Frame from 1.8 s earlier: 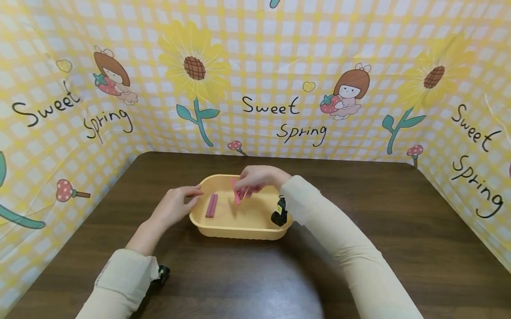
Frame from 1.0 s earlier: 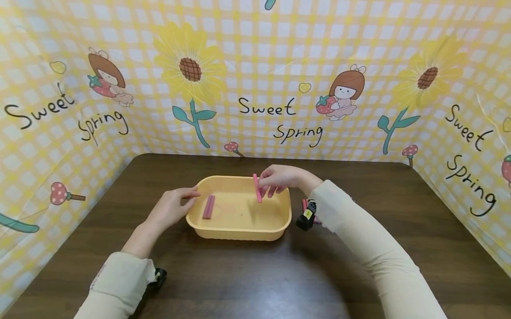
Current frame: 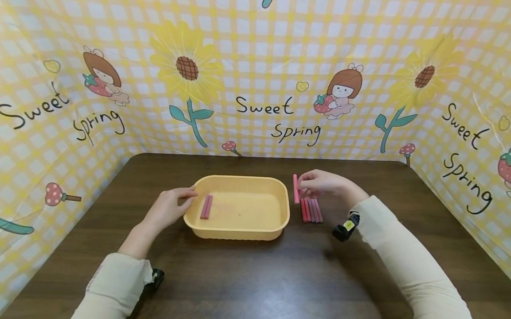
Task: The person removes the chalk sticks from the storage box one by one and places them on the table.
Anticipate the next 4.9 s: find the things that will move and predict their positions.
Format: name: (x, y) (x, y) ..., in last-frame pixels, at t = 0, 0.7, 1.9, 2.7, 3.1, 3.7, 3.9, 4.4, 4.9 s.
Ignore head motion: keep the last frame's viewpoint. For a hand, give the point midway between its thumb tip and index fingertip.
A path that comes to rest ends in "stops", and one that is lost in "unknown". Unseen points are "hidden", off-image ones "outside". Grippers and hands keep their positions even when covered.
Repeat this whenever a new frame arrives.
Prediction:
bright pink chalk stick: (295, 189) (320, 202) (322, 210) stops
right hand: (288, 189) (312, 201) (315, 207) (282, 190) (256, 188) (226, 190) (220, 192) (210, 203) (204, 204)

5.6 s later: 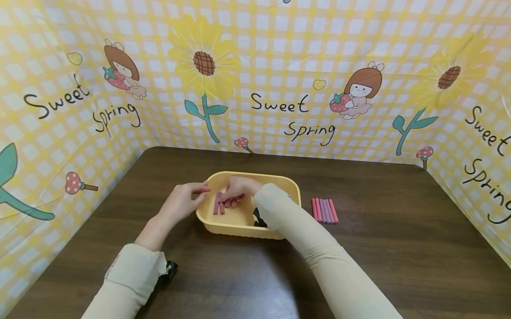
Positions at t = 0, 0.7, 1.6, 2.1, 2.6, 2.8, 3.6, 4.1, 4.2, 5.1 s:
mauve chalk stick: (221, 203) (233, 195) (251, 188) (261, 190) (270, 192) (273, 192) (297, 194) (318, 196) (321, 196) (340, 206)
right hand: (215, 202) (225, 194) (242, 187) (252, 189) (260, 190) (264, 191) (287, 192) (310, 194) (313, 194) (330, 202)

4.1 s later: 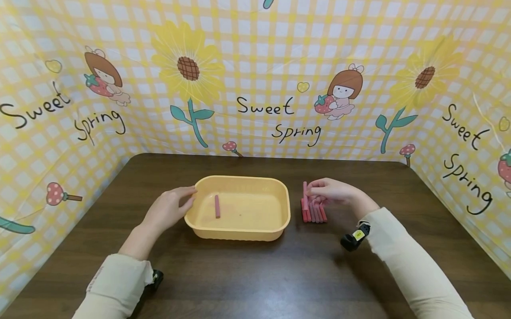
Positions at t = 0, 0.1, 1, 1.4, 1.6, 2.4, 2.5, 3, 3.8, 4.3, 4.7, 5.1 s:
mauve chalk stick: (305, 196) (308, 196) (328, 205) (327, 208) stops
right hand: (298, 195) (301, 195) (318, 202) (318, 206) (318, 206) (312, 198) (307, 195) (273, 189) (237, 189) (222, 191) (217, 193) (213, 203)

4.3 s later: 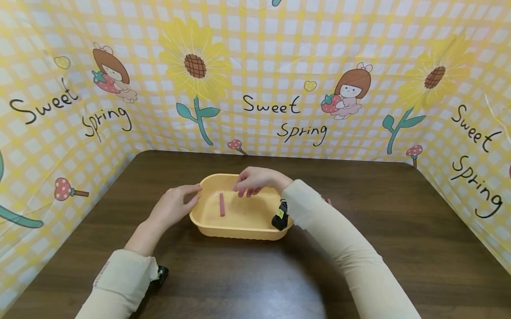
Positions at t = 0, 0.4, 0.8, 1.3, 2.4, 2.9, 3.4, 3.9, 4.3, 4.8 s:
mauve chalk stick: (222, 205) (222, 205) (222, 205) (222, 204) (234, 191) (247, 187) (262, 187) (281, 189) (301, 192) (319, 196)
right hand: (227, 190) (222, 192) (218, 201) (215, 205) (227, 190) (239, 186) (253, 187) (271, 189) (292, 191) (310, 196)

